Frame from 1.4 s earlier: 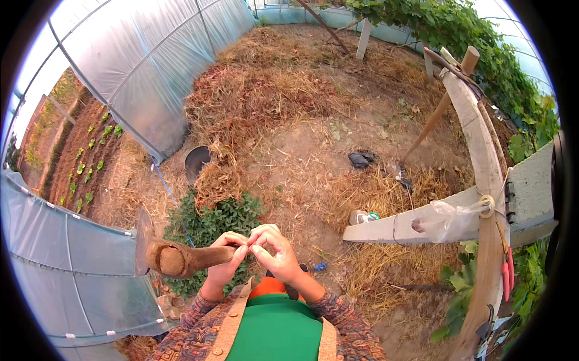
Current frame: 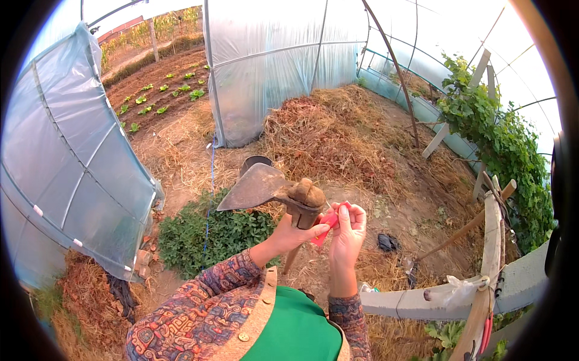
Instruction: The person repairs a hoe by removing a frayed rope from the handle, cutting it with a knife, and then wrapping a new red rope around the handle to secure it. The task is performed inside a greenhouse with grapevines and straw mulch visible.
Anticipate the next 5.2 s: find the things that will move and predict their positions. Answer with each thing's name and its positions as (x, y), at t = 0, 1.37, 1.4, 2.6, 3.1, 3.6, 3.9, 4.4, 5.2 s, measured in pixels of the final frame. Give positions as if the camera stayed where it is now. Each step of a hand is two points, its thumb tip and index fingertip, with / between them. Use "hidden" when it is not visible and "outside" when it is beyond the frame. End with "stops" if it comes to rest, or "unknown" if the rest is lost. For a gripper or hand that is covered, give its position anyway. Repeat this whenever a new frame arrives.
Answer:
wooden-handled hoe: (294, 199) (295, 194) (296, 194) (310, 196) (327, 201) (346, 221) (354, 222) (360, 232) (352, 225)
small red plastic scrap: (327, 223) (324, 232) (324, 232) (337, 236) (356, 232) (387, 226) (386, 227) (394, 217) (392, 218)
left hand: (326, 227)/(324, 221) (322, 226)/(325, 219) (323, 226)/(326, 220) (335, 229)/(336, 223) (338, 233)/(343, 214) (337, 245)/(353, 226) (338, 243)/(355, 231) (353, 255)/(361, 244) (344, 244)/(354, 231)
right hand: (344, 209)/(347, 208) (334, 233)/(335, 225) (331, 233)/(333, 226) (340, 235)/(340, 230) (361, 233)/(361, 229) (390, 228)/(395, 222) (389, 230)/(392, 225) (398, 221)/(400, 216) (394, 222)/(396, 214)

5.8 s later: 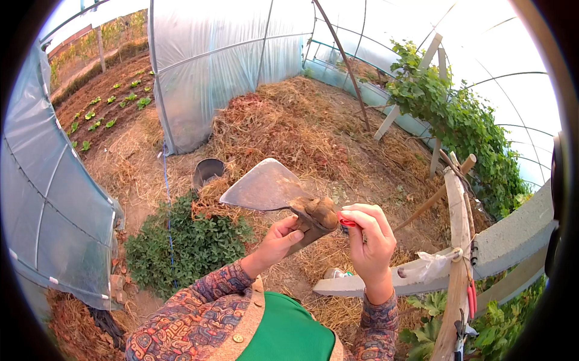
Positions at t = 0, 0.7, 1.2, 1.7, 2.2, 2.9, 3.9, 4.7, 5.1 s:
wooden-handled hoe: (308, 214) (308, 213) (316, 217) (319, 220) (322, 225) (327, 222) stops
small red plastic scrap: (347, 223) (333, 216) (341, 217) (341, 222) (345, 229) (341, 232) (351, 219) (348, 224) (352, 230)
left hand: (301, 232)/(313, 215) (297, 231)/(309, 211) (304, 233)/(308, 220) (308, 236)/(312, 224) (310, 241)/(315, 227) (311, 237)/(319, 226) (310, 234)/(317, 222) (310, 236)/(319, 224) (314, 238)/(318, 222)
right hand: (348, 220)/(347, 213) (341, 221)/(339, 209) (347, 219)/(344, 214) (350, 223)/(345, 216) (350, 230)/(347, 223) (351, 233)/(344, 224) (357, 219)/(352, 212) (350, 223)/(349, 217) (356, 234)/(358, 227)

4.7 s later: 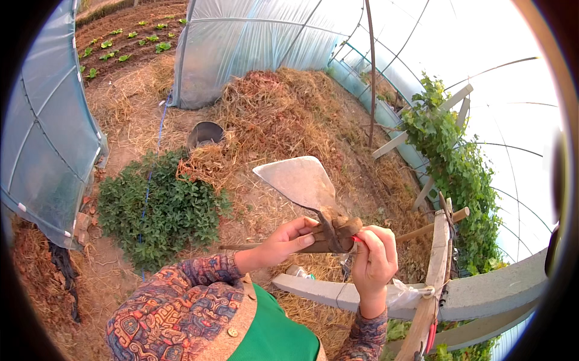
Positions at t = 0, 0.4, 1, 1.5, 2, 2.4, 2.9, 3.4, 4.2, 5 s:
wooden-handled hoe: (332, 227) (329, 226) (328, 228) (327, 227) (325, 226) (324, 223) (326, 228) (326, 228) (320, 214) (323, 216)
small red plastic scrap: (356, 239) (359, 245) (351, 247) (351, 244) (354, 241) (349, 242) (368, 240) (361, 236) (353, 240) (337, 233)
left hand: (311, 237)/(321, 228) (313, 240)/(320, 226) (316, 245)/(323, 229) (315, 245)/(322, 223) (315, 244)/(323, 224) (314, 242)/(322, 227) (314, 243)/(323, 231) (310, 243)/(321, 230) (298, 214)/(315, 228) (302, 213)/(318, 231)
right hand: (357, 238)/(362, 233) (361, 250)/(366, 245) (354, 255)/(358, 247) (354, 250)/(358, 240) (348, 250)/(352, 241) (354, 248)/(356, 238) (371, 247)/(373, 238) (368, 242)/(367, 234) (357, 245)/(360, 237) (344, 248)/(348, 236)

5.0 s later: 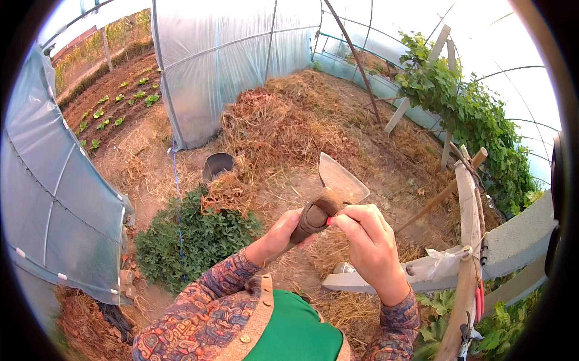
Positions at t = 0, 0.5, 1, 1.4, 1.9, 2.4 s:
wooden-handled hoe: (321, 208) (323, 208) (325, 208) (305, 201) (328, 246) (365, 324)
small red plastic scrap: (330, 220) (333, 218) (335, 216) (388, 216) hidden hidden
left hand: (294, 210)/(324, 223) (300, 207)/(324, 231) (299, 203)/(323, 227) (280, 204)/(306, 226) (310, 270)/(325, 264) (299, 305)/(298, 301)
right hand: (343, 234)/(340, 220) (341, 239)/(334, 220) (350, 226)/(347, 217) (358, 232)/(369, 218) (320, 271)/(368, 257) (337, 310)/(339, 313)

